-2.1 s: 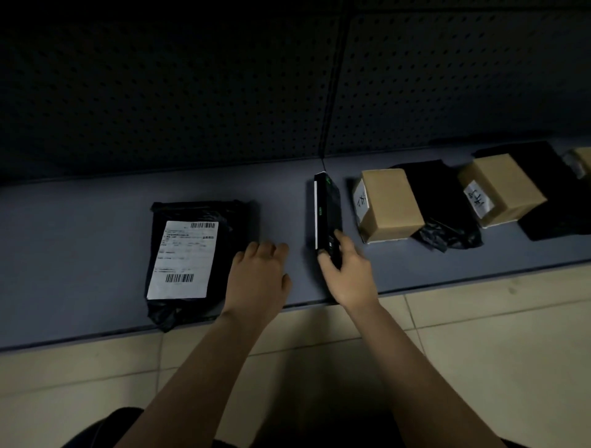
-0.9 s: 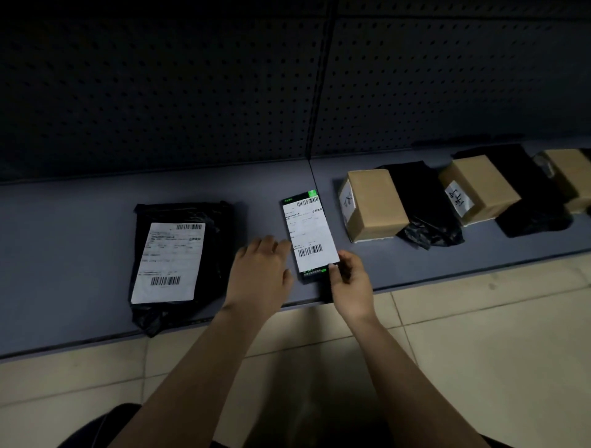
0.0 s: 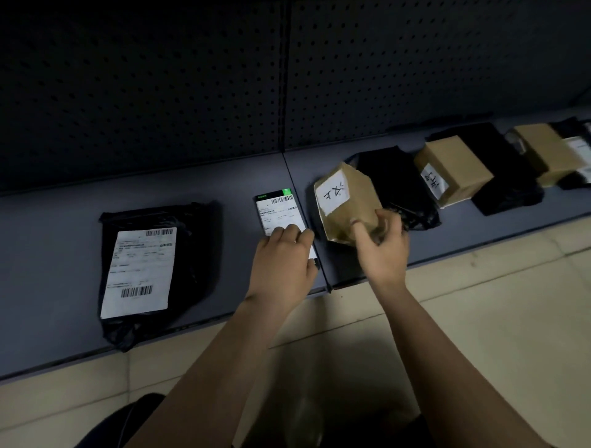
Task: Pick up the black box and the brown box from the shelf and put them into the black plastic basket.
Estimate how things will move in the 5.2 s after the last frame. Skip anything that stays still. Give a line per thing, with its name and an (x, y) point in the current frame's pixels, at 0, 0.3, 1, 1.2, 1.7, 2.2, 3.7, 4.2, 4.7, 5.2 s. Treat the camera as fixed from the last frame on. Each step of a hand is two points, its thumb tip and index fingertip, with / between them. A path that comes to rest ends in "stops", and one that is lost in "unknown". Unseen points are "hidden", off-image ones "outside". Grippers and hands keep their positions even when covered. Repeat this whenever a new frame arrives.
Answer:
small brown box with white label: (348, 204) (363, 228) (360, 226) (360, 227) (357, 235) (375, 243) hidden hidden hidden hidden
left hand: (309, 252)/(309, 231) (334, 249)/(333, 229) (324, 223)/(325, 204) (327, 227)/(328, 206) (327, 237)/(332, 201) (348, 260)/(344, 214) unknown
right hand: (357, 221)/(375, 211) (396, 236)/(386, 241) (385, 235)/(383, 234) (375, 235)/(389, 221) (368, 267)/(375, 216) (401, 253)/(417, 248) unknown

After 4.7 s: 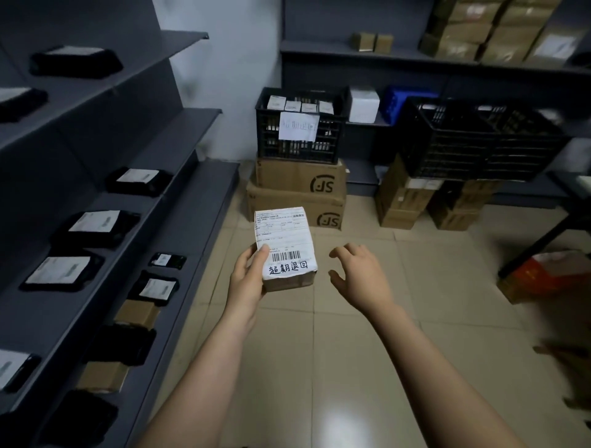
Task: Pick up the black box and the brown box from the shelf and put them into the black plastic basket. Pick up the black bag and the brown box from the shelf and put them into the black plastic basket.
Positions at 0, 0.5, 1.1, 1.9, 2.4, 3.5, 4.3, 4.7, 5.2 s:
small brown box with white label: (285, 247) (291, 152) (298, 91) (297, 80) (292, 110) (292, 111) (292, 111) hidden hidden
left hand: (267, 247)/(263, 242) (280, 151)/(276, 153) (292, 91)/(283, 94) (289, 81)/(284, 85) (285, 109)/(283, 109) (288, 104)/(289, 104) (344, 106)/(348, 110) (368, 149)/(374, 155) (353, 257)/(358, 272)
right hand: (333, 268)/(333, 252) (321, 170)/(324, 162) (317, 105)/(317, 100) (306, 78)/(312, 80) (301, 109)/(305, 110) (301, 108)/(301, 107) (348, 123)/(353, 120) (362, 172)/(368, 173) (323, 273)/(325, 281)

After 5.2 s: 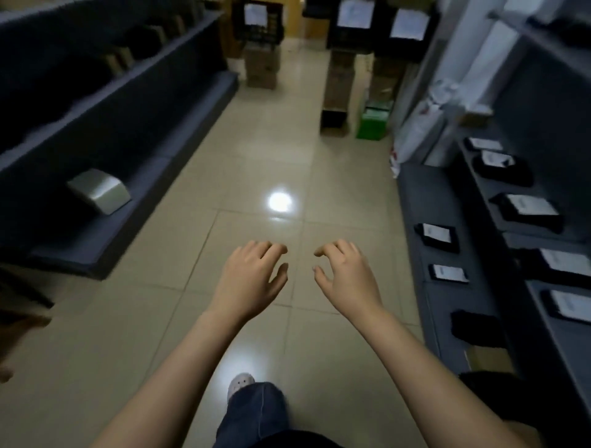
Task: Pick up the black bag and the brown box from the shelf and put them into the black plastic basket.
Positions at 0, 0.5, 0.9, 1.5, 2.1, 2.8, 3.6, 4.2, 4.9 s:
small black bag with white label: (477, 328) (477, 328) (477, 328) (477, 328) (477, 328) (477, 328) (461, 325) (458, 327) (463, 318)
left hand: (284, 266)/(279, 258) (358, 199)/(359, 197) (438, 190)/(436, 191) (512, 187)/(515, 191) (494, 264)/(494, 268) (458, 322)/(468, 323) (446, 329)/(459, 323) (451, 332)/(463, 322) (460, 308)/(471, 307)
right hand: (318, 267)/(318, 255) (382, 222)/(386, 214) (453, 217)/(458, 211) (516, 230)/(527, 226) (490, 296)/(498, 295) (452, 343)/(459, 346) (440, 346)/(447, 349) (442, 351)/(449, 355) (450, 341)/(457, 345)

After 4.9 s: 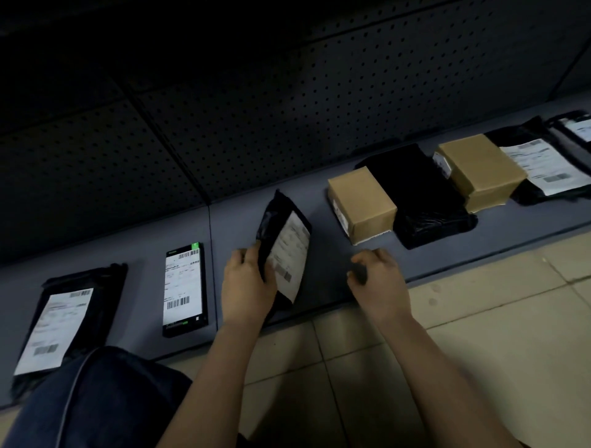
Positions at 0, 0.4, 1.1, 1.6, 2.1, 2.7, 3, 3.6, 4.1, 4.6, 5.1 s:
small black bag with white label: (284, 253) (273, 266) (262, 266) stops
small brown box with white label: (361, 204) (361, 204) (361, 204) (359, 211) (349, 225) (336, 228) (348, 240) (351, 235) (375, 233) (383, 257) (471, 273)
left hand: (269, 260)/(257, 239) (268, 279)/(268, 254) (333, 250)/(327, 237) (381, 247)/(375, 223) (375, 242)/(346, 228) (369, 251)/(329, 232) (336, 259)/(331, 248) (348, 249)/(336, 239) (372, 255)/(342, 229) (372, 277)/(368, 213) (391, 292)/(369, 263)
right hand: (352, 274)/(355, 260) (348, 278)/(349, 264) (383, 267)/(385, 252) (431, 257)/(438, 243) (424, 255)/(432, 242) (415, 263)/(424, 250) (417, 255)/(425, 241) (366, 246)/(371, 229) (402, 245)/(408, 222) (396, 281)/(384, 221) (510, 251)/(507, 283)

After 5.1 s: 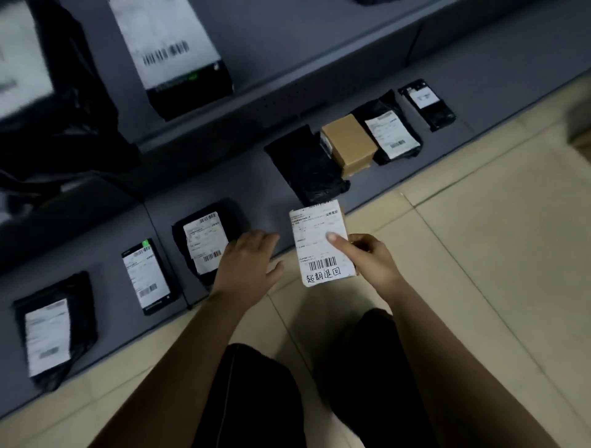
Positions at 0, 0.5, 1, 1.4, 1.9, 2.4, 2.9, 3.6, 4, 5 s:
small brown box with white label: (322, 243) hidden hidden hidden hidden hidden hidden hidden outside hidden

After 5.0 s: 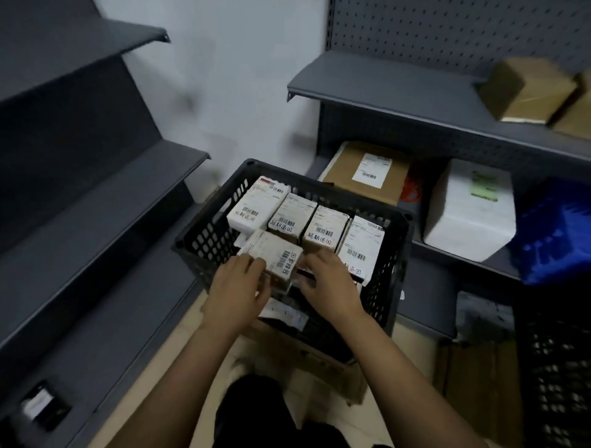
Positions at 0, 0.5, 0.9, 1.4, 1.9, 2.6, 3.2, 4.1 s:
left hand: (266, 280)/(260, 274) (165, 380)/(158, 372) outside unknown
right hand: (299, 279)/(302, 269) (212, 345)/(207, 338) outside unknown

